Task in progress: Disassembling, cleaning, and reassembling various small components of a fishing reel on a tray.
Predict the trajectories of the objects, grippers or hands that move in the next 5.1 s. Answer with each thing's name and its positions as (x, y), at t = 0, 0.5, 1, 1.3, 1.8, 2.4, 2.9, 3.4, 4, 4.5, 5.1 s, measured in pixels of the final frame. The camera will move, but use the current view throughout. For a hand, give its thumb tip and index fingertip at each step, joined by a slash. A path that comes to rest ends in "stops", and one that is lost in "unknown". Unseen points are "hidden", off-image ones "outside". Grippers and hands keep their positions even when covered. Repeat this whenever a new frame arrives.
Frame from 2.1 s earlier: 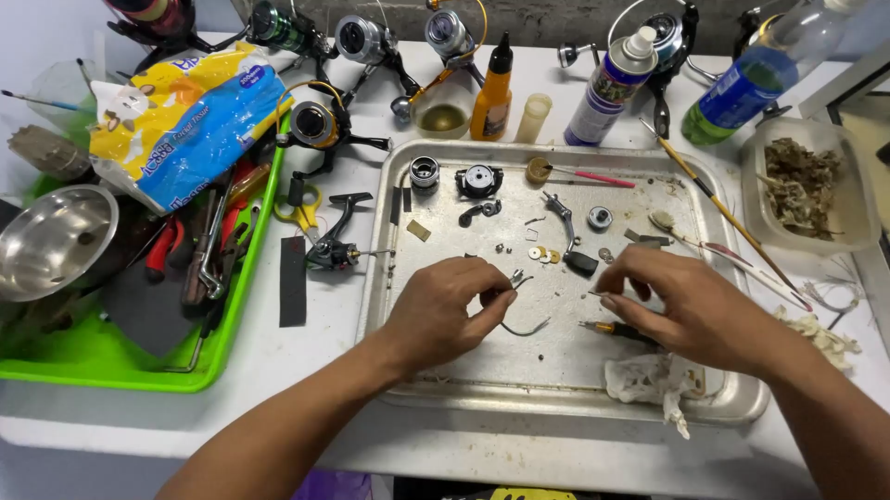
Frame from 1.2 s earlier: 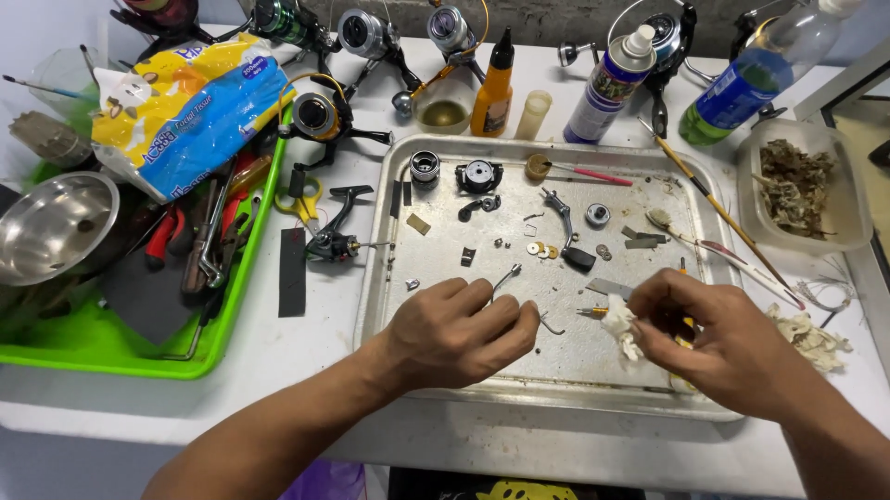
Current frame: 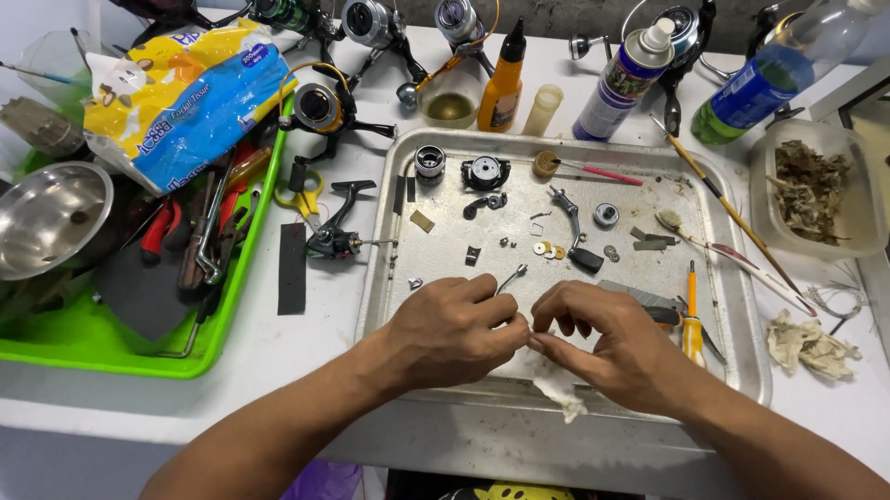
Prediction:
crumpled white tissue: (559, 389) (562, 371) (543, 355) (555, 352) (544, 360) (542, 355) (529, 369) (529, 353) (531, 336) (532, 323) (510, 298)
thin bent wire spring: hidden (543, 338) (541, 316) (540, 315) (539, 313) (533, 299) hidden hidden hidden (557, 340) (547, 327)
left hand: (525, 322)/(506, 328) (514, 329)/(508, 337) (520, 324)/(529, 325) (526, 319)/(534, 318) (528, 327)/(528, 321) (521, 309)/(518, 283) (529, 344)/(531, 291) (521, 326)/(556, 315) (533, 348)/(552, 349) (509, 304)/(506, 281) (499, 289)/(500, 257)
right hand: (530, 342)/(536, 337) (548, 341)/(549, 339) (548, 324)/(548, 313) (542, 315)/(538, 305) (556, 304)/(548, 305) (543, 314)/(534, 310) (545, 323)/(536, 322) (543, 336)/(548, 339) (557, 338)/(575, 351) (568, 342)/(576, 352) (568, 331)/(570, 335)

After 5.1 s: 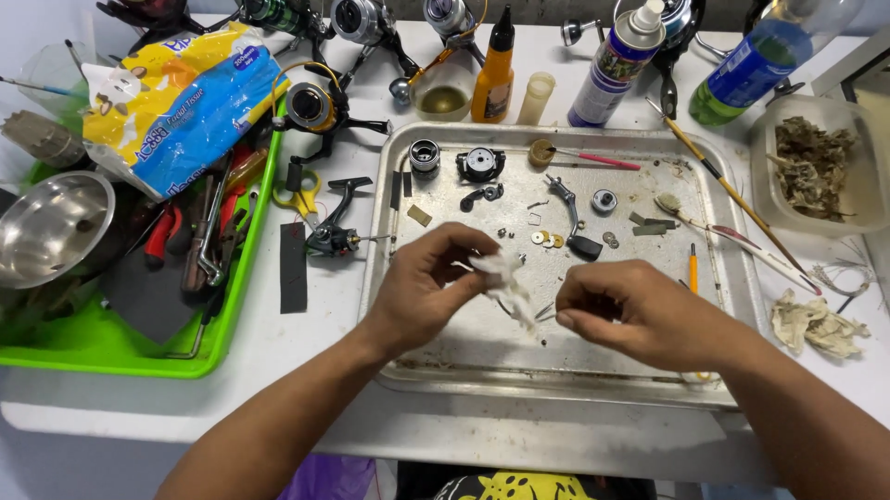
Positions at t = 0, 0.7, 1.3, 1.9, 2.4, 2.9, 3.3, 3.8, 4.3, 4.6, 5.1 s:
crumpled white tissue: (506, 289) (463, 268) (535, 330) (530, 369) (537, 371) (551, 372) (602, 321) (650, 371) stops
thin bent wire spring: (545, 317) (540, 250) (537, 208) stops
left hand: (497, 281)/(496, 249) (449, 234)/(443, 233) (543, 333)/(528, 305) (537, 379)/(510, 361) (534, 378)/(511, 373) (526, 375)/(510, 384) (513, 343)/(510, 289) (450, 238)/(441, 229) (421, 219)/(411, 226) (313, 206)/(377, 216) (335, 212)/(341, 138)
right hand: (567, 320)/(569, 324) (528, 210)/(529, 209) (543, 316)/(541, 322) (538, 364)/(563, 377) (536, 381)/(546, 381) (553, 376)/(553, 372) (614, 347)/(631, 354) (622, 342)/(634, 342) (641, 263)/(645, 268) (644, 255)/(645, 260) (668, 245)/(661, 215)

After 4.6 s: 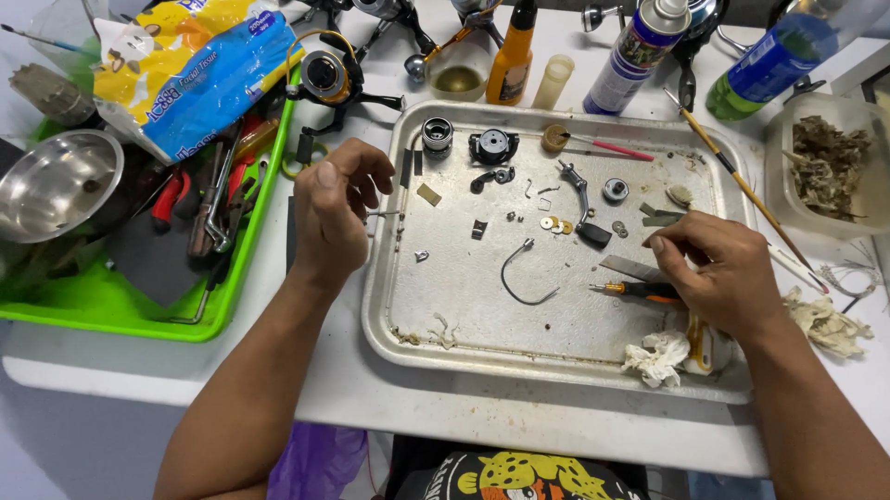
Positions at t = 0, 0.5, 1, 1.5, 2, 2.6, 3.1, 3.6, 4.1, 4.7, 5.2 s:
left hand: (331, 166)/(391, 185) (353, 173)/(360, 101) (338, 248)/(329, 78) (380, 249)/(374, 184) (447, 207)/(430, 142) (455, 85)/(449, 76) (454, 70)/(454, 91) (443, 48)/(425, 32) (435, 66)/(426, 36) (426, 54)/(422, 20) (423, 61)/(413, 11)
right hand: (654, 241)/(655, 247) (681, 229)/(675, 200) (716, 293)/(767, 155) (735, 246)/(788, 200) (633, 233)/(641, 220) (635, 222)/(645, 214) stops

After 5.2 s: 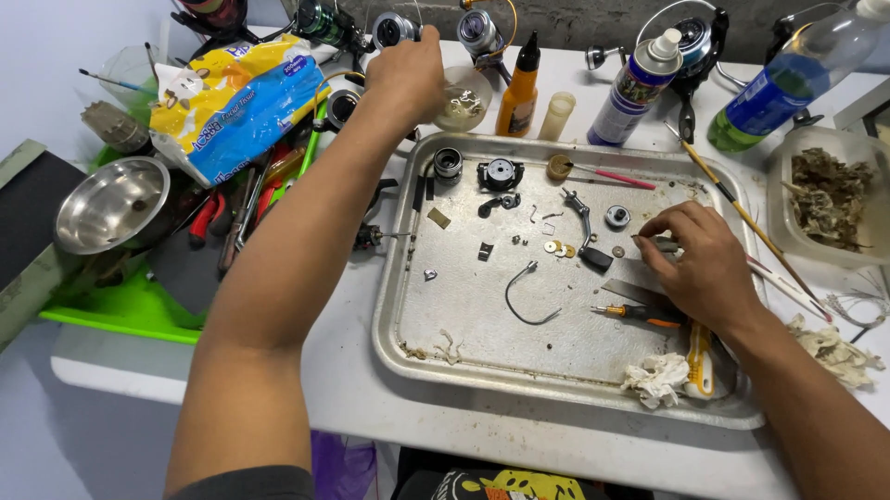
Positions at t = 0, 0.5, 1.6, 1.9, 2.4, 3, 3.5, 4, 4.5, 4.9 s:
small clear cup of solvent: (463, 100) (474, 218) (498, 298) stops
curved metal bail wire: (508, 301) (509, 302) hidden hidden hidden (530, 266) stops
left hand: (434, 95)/(427, 52) (438, 197)/(445, 166) (473, 286)/(480, 262) (477, 280)/(473, 264) (481, 286)/(480, 271) (501, 291)/(494, 293) (499, 285)/(493, 291) (498, 284)/(493, 289) stops
right hand: (639, 244)/(645, 235) (565, 349)/(566, 349) (516, 302)/(516, 299) (523, 292)/(518, 290) (516, 300)/(516, 291) (519, 289)/(514, 288) (515, 295)/(515, 293) (514, 285)/(511, 291) (517, 291)/(517, 287) (517, 285)/(516, 284)

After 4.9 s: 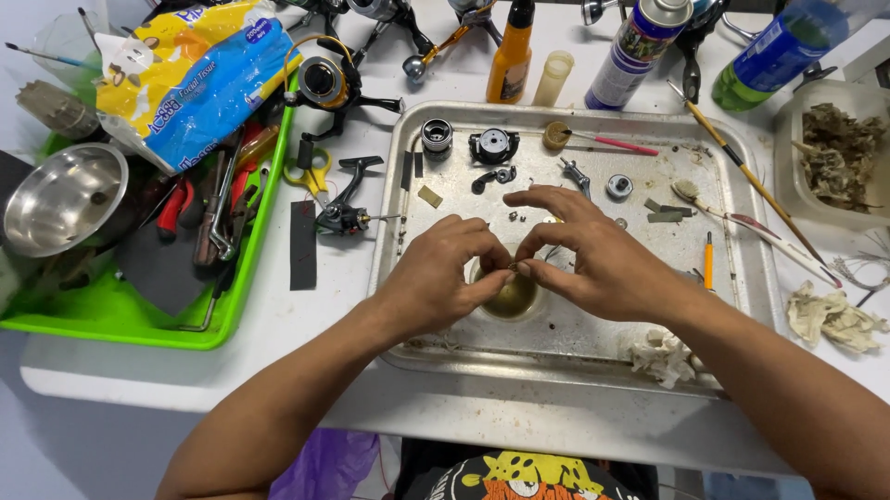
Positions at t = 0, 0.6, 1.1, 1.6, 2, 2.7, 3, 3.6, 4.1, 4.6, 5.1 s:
yellow-handled screwdriver: (708, 264) (708, 264) (708, 264) (708, 264) (708, 264) (697, 277) (703, 310) stops
tiny metal bearing: (515, 267) (518, 268) (505, 261) (512, 264) (508, 265) (500, 259) (498, 257) (499, 258) (508, 265) stops
dark gray sandpaper piece: (663, 218) (663, 218) (663, 218) (663, 218) (663, 218) (663, 218) (663, 218) (657, 221) (650, 314) (599, 316) (708, 169)
left hand: (506, 275)/(502, 271) (510, 271)/(512, 269) (505, 264)/(499, 259) (509, 270)/(503, 261) (505, 268)/(499, 263) (500, 262)/(493, 258) (496, 257)/(490, 256) (496, 258)/(490, 257) (505, 268)/(498, 263) stops
right hand: (522, 269)/(521, 267) (526, 273)/(526, 270) (689, 212)/(682, 196) (669, 371)/(686, 371) (659, 367)/(682, 369) (656, 362)/(662, 355) (670, 228)/(664, 214) (668, 228)/(665, 219) (642, 320)/(677, 335) (609, 320)/(617, 325) (710, 182)/(714, 159)

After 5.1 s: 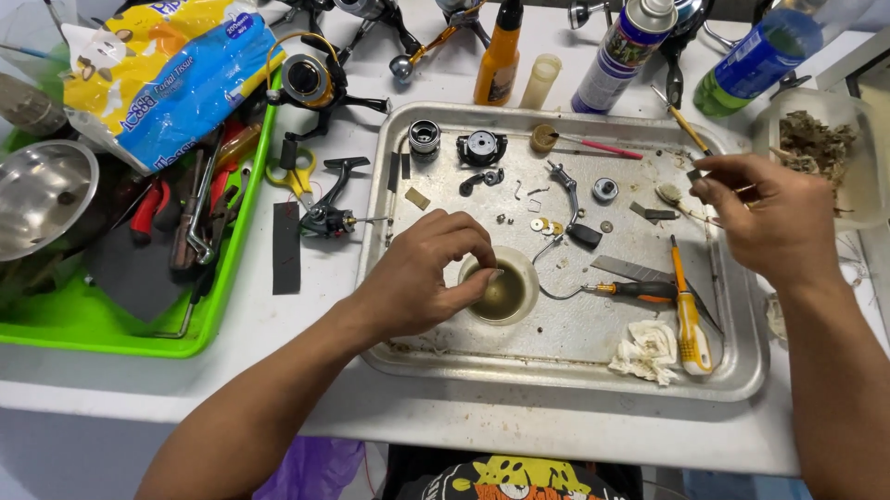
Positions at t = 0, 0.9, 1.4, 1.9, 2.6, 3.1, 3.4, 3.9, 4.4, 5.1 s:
tiny metal bearing: (498, 272) (495, 273) (497, 269) (494, 269) (494, 270) (528, 318) (529, 316) (528, 327) (530, 332) (528, 319)
small brown sandpaper scrap: (661, 214) (674, 211) (818, 147) hidden hidden hidden hidden hidden hidden hidden
olive-gray sandpaper strip: (641, 211) (641, 211) (641, 211) (644, 209) (741, 209) (547, 283) (538, 285) (560, 279) (555, 291) (556, 288)
left hand: (496, 275)/(488, 270) (493, 276)/(487, 269) (496, 274)/(489, 265) (493, 272)/(485, 265) (492, 274)/(486, 267) (520, 316)/(520, 314) (524, 314)/(521, 311) (526, 328)/(527, 324) (524, 331)/(526, 330) (523, 320)/(522, 320)
right hand: (695, 188)/(699, 166) (673, 219)/(677, 213) (822, 133)/(834, 131) (646, 219)/(660, 211) (732, 217)/(717, 218) (568, 297)/(554, 268) (558, 300)/(556, 295) (594, 281)/(565, 283) (563, 311)/(551, 325) (557, 306)/(548, 311)

